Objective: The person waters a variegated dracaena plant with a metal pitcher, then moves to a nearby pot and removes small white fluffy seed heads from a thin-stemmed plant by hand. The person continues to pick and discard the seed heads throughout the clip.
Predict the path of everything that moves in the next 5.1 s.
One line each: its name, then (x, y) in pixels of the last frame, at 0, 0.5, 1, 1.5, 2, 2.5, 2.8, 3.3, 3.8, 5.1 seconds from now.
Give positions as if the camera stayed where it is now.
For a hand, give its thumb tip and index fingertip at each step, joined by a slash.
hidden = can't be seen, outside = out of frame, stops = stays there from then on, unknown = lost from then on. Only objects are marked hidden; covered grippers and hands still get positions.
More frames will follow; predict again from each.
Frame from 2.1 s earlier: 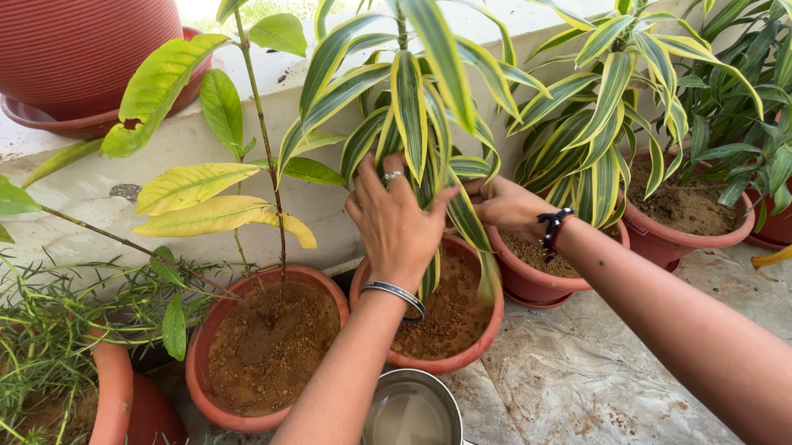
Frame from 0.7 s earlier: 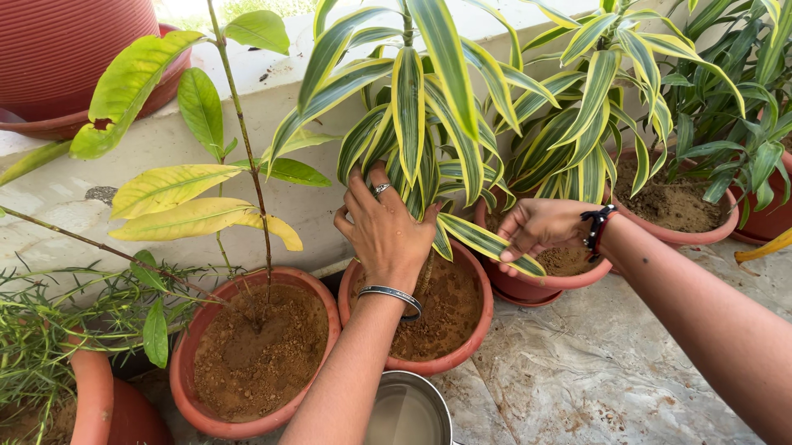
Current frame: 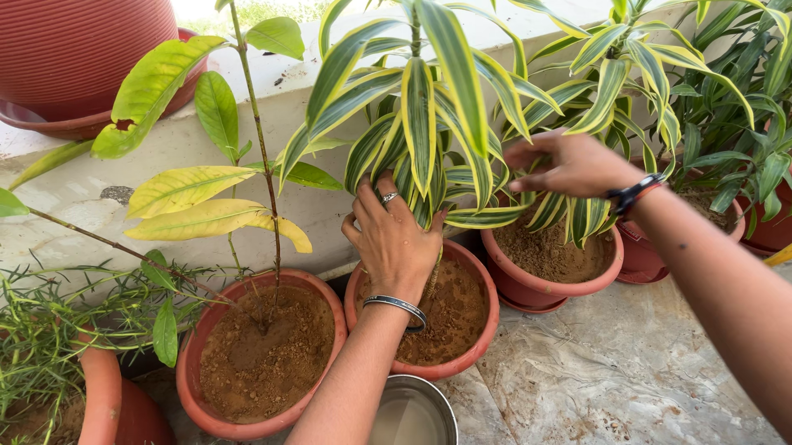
left hand: (442, 213)/(385, 175) (436, 215)/(383, 177) (450, 237)/(391, 188) (479, 221)/(474, 236) (452, 202)/(452, 221) (433, 201)/(437, 215) (435, 203)/(436, 218) (447, 224)/(437, 248) (441, 227)/(442, 242) (430, 320)/(424, 339)
right hand: (516, 189)/(515, 164) (461, 184)/(457, 173) (482, 206)/(471, 191) (487, 213)/(485, 207) (466, 235)/(460, 232) (450, 271)/(441, 273) (438, 294)/(433, 301) (437, 300)/(425, 303) (464, 250)/(450, 254) (448, 210)/(448, 213)

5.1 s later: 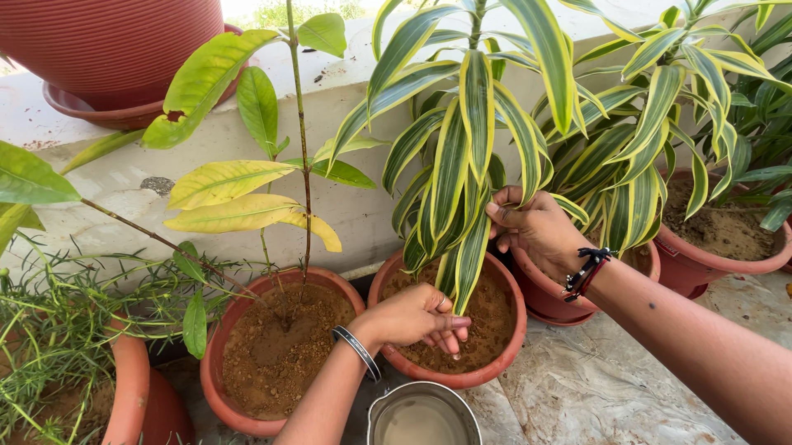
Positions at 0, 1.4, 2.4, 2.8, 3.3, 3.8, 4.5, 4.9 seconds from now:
left hand: (464, 321)/(456, 339) (460, 187)/(446, 205) (475, 273)/(467, 278) (436, 274)/(433, 279) (458, 188)/(461, 203) (511, 65)/(499, 115) (508, 127)/(503, 129) (498, 176)/(496, 189)
right hand: (490, 208)/(489, 211) (491, 172)/(486, 169) (475, 166)/(476, 181) (467, 175)/(472, 196) (501, 156)/(497, 154) (532, 136)/(514, 135) (506, 96)/(501, 100) (491, 101)/(492, 108)

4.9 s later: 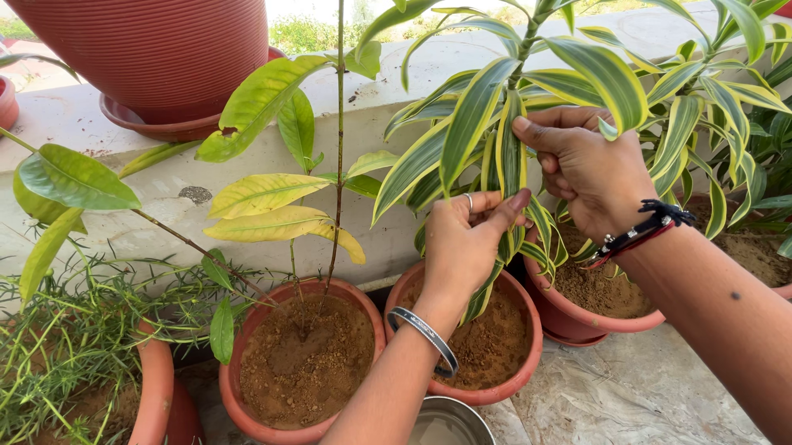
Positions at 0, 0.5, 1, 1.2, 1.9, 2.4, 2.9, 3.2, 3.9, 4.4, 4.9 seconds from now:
left hand: (525, 196)/(521, 209) (508, 232)/(503, 238) (433, 171)/(397, 191) (432, 120)/(420, 127) (502, 216)/(497, 206) (494, 265)/(493, 249) (481, 293)/(475, 279) (463, 298)/(457, 297) (428, 360)/(425, 371) (426, 347)/(433, 361) (458, 304)/(469, 310)
right hand: (520, 125)/(521, 130) (528, 121)/(529, 123) (531, 137)/(535, 144) (525, 144)/(534, 154) (499, 165)/(521, 159) (497, 162)/(519, 148) (496, 154)/(517, 151) (492, 168)/(513, 173) outside outside (453, 302)/(463, 318)

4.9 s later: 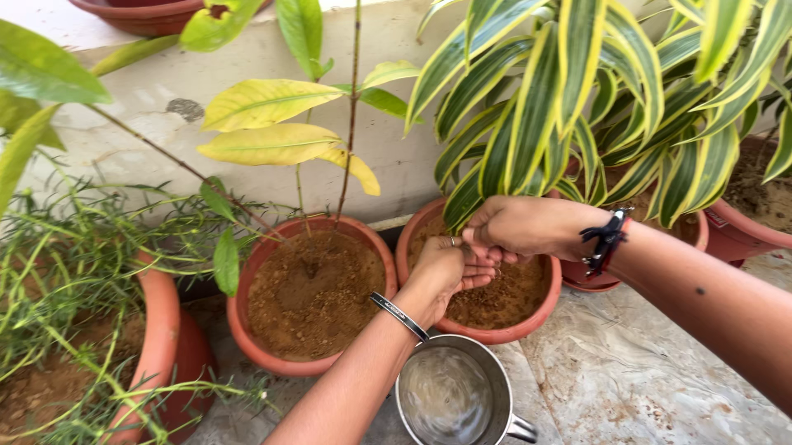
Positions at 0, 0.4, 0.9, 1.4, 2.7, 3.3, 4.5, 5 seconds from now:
steel pitcher: (453, 393) (453, 393) (453, 393) (455, 394) outside (293, 434) (303, 398) (303, 398)
left hand: (475, 248)/(486, 254) (474, 246)/(485, 245) (440, 310)/(434, 306) (424, 360)/(425, 361) (271, 433)/(276, 422) (254, 423)/(250, 432) (33, 355)/(47, 321) (48, 325)/(51, 288)
right hand: (473, 243)/(484, 259) (501, 231)/(485, 230) (484, 300)/(468, 291) (490, 352)/(458, 319) (355, 395)/(313, 371) (328, 386)/(338, 372) (181, 294)/(159, 294) (189, 293)/(161, 293)

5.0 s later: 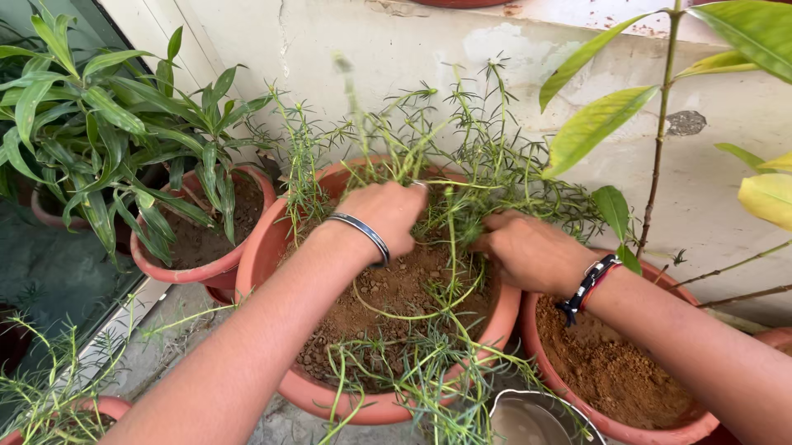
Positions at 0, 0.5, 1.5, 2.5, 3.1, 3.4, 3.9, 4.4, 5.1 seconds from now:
left hand: (398, 232)/(407, 203) (449, 266)/(462, 254) (430, 263)/(424, 266) (406, 281)/(411, 265) (411, 279)/(425, 265) (389, 288)/(410, 281) (345, 338)/(322, 336) (330, 327)/(337, 322) (351, 288)/(379, 238)
right hand: (500, 266)/(471, 250) (514, 275)/(491, 256) (490, 261)/(489, 258) (480, 287)/(479, 284) (471, 249)/(461, 250) (475, 255)/(466, 252) (425, 267)/(424, 265) (413, 329)/(393, 312) (405, 291)/(386, 283)

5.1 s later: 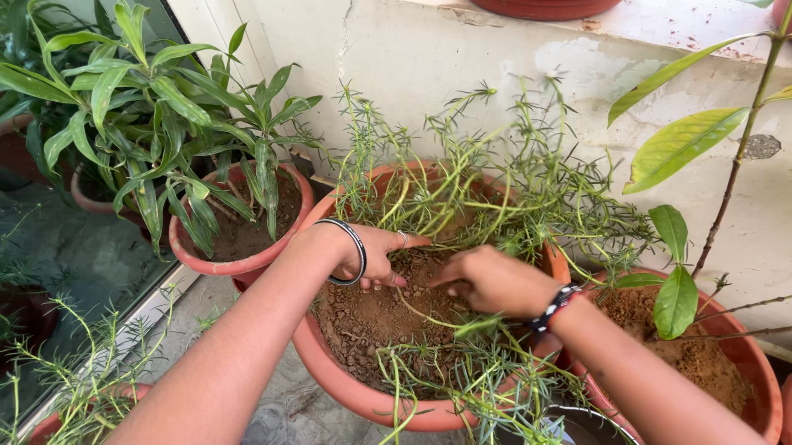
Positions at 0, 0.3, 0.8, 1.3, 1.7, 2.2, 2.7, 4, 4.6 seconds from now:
left hand: (401, 289)/(428, 240) (403, 295)/(431, 251) (422, 284)/(433, 283) (463, 229)/(460, 222) (482, 212)/(483, 202) (488, 216)/(485, 207) (487, 217)/(482, 207) (490, 216)/(489, 205) (492, 208)/(494, 205)
right hand: (456, 296)/(435, 286) (445, 247)/(446, 246) (479, 216)/(470, 174) (496, 210)/(491, 190) (499, 210)/(495, 203) (500, 214)/(498, 212) (500, 211)/(497, 210) (498, 210)/(495, 208) (502, 211)/(495, 198)

